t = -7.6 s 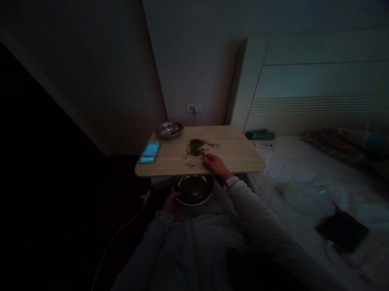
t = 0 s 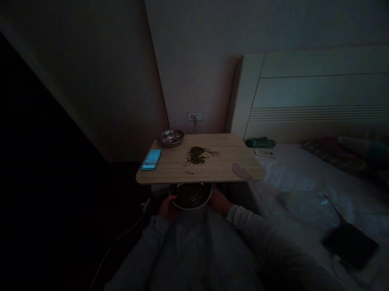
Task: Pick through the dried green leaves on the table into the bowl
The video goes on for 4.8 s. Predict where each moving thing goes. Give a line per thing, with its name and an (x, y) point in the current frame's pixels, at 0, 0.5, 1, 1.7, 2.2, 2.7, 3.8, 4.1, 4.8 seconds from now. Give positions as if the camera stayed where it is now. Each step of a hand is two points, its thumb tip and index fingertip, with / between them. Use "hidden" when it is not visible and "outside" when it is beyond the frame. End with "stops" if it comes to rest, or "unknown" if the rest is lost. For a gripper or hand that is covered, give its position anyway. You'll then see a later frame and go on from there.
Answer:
translucent plastic scraper: (242, 171) (242, 171) (241, 172) (236, 173) (212, 168) (202, 166) (203, 167) stops
left hand: (178, 197)/(182, 191) (181, 197)/(184, 192) (183, 204)/(186, 197) stops

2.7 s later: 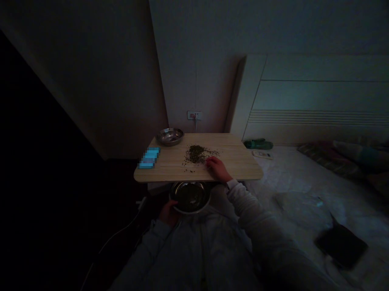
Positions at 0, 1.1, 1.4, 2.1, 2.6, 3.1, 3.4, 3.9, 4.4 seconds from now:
translucent plastic scraper: (201, 165) (202, 166) (201, 166) (199, 168) (199, 168) (199, 173) (201, 171) (199, 168) (197, 168)
right hand: (207, 163)/(206, 162) (207, 165)/(205, 164) (207, 164)/(205, 163) (206, 166)/(203, 165) (205, 167)/(203, 168) (205, 172)/(203, 172) (207, 169)/(204, 170) (205, 168)/(201, 167) (204, 169)/(201, 167)

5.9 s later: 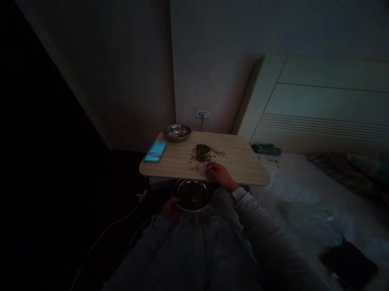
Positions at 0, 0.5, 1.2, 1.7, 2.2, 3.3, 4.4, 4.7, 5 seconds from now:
translucent plastic scraper: (202, 167) (201, 167) (198, 167) (195, 172) (196, 172) (219, 167) (205, 164) (207, 167) (207, 167)
right hand: (207, 169)/(204, 168) (206, 168)/(203, 167) (205, 169)/(202, 167) (200, 177)/(200, 177) (200, 178)/(199, 176) (226, 169)/(223, 167) (211, 164)/(205, 160) (213, 167)/(208, 163) (214, 167)/(210, 164)

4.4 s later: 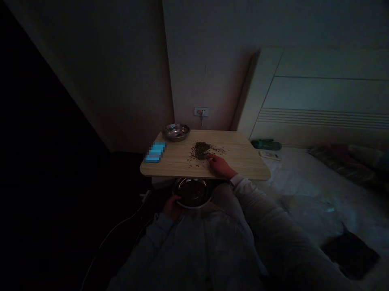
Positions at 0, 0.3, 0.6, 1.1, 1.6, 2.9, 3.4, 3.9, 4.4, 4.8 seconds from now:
translucent plastic scraper: (205, 162) (206, 165) (207, 165) (221, 162) (213, 162) (204, 164) (199, 164) (197, 163) (192, 165) (190, 169)
right hand: (210, 162)/(205, 158) (212, 164)/(208, 161) (213, 165)/(210, 162) (228, 162)/(225, 160) (217, 161)/(214, 158) (211, 163)/(206, 161) (206, 163)/(202, 161) (203, 163)/(198, 160) (199, 164)/(193, 161) (196, 167)/(191, 165)

